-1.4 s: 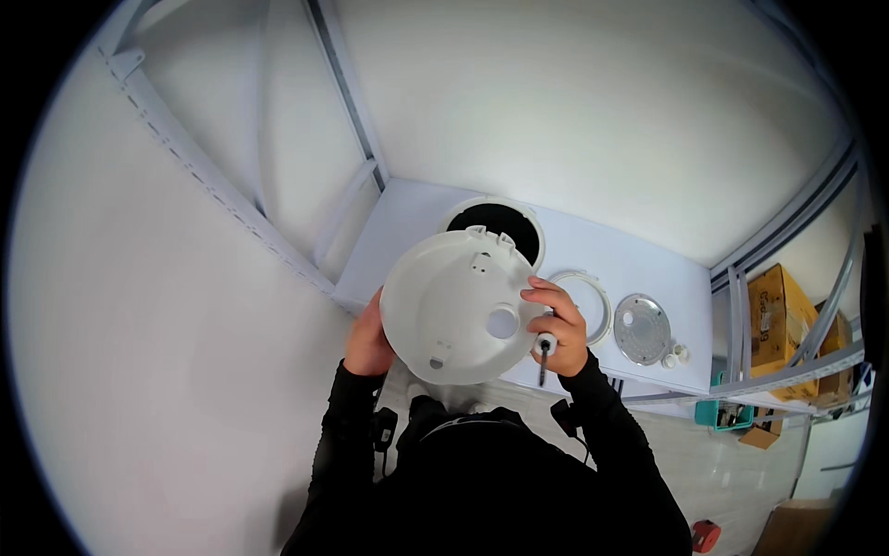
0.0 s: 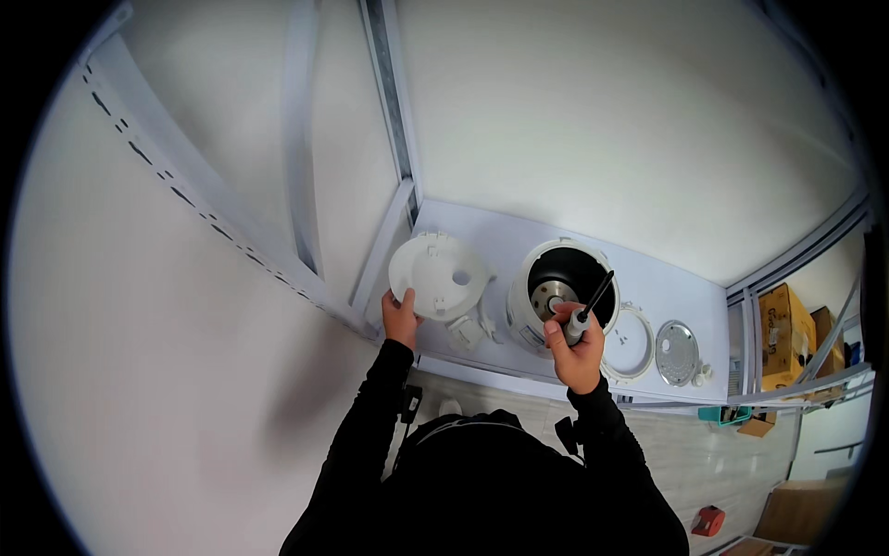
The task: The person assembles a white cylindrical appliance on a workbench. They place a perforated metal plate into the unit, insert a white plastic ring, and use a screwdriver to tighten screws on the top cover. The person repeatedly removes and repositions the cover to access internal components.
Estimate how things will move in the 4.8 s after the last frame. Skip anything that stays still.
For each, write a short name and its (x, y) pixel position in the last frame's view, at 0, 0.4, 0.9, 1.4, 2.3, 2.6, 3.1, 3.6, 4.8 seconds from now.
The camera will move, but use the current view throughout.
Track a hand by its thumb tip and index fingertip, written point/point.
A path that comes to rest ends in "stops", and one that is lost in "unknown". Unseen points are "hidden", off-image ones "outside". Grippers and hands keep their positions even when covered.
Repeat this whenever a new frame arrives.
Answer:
gray-handled screwdriver: (583, 316) (562, 305) (562, 305) (609, 293) (603, 300) (596, 297) (595, 292) (592, 297) (598, 326)
left hand: (410, 289)/(399, 285) (418, 292)/(408, 285) (427, 301)/(406, 280) (506, 306)/(503, 286) (545, 329)/(541, 321) (544, 330)/(539, 318) (546, 329)/(539, 318) (543, 328)/(539, 317) (429, 326)/(435, 320)
right hand: (547, 324)/(555, 309) (532, 314)/(540, 300) (534, 316)/(541, 300) (592, 336)/(616, 301) (606, 301)/(615, 281) (586, 303)/(596, 281) (583, 300)/(592, 281) (591, 296)/(601, 278) (641, 338)/(647, 316)

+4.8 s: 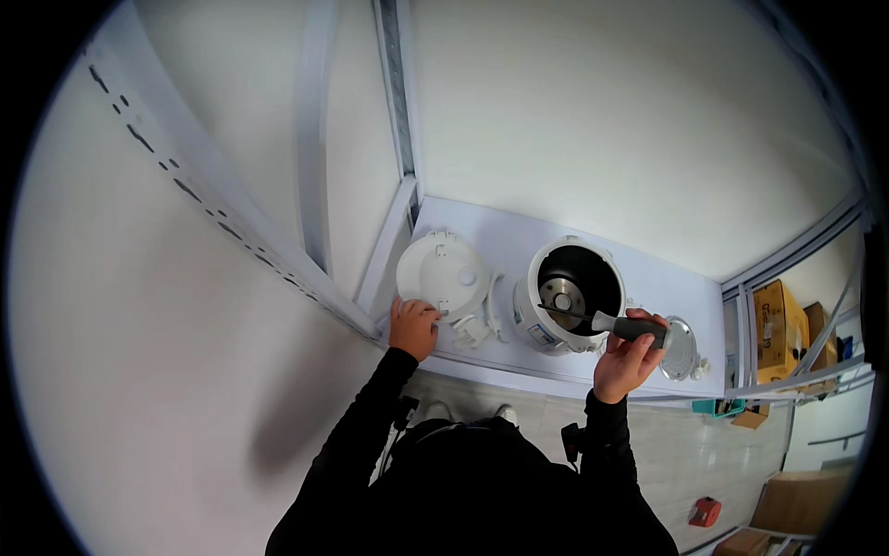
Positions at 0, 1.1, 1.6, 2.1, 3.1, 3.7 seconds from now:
white round plastic lid: (440, 275) (610, 343) (590, 384) (566, 400) (567, 391) (574, 378)
gray-handled screwdriver: (608, 324) (677, 382) (658, 397) (633, 400) (634, 402) (641, 394)
left hand: (432, 326)/(437, 320) (590, 424)/(600, 425) (596, 454)/(610, 445) (531, 395)/(529, 361) (524, 376)/(530, 351) (526, 360)/(539, 343)
right hand: (651, 335)/(655, 314) (679, 371)/(679, 351) (650, 387)/(648, 361) (624, 392)/(620, 372) (628, 386)/(622, 366) (641, 368)/(626, 354)

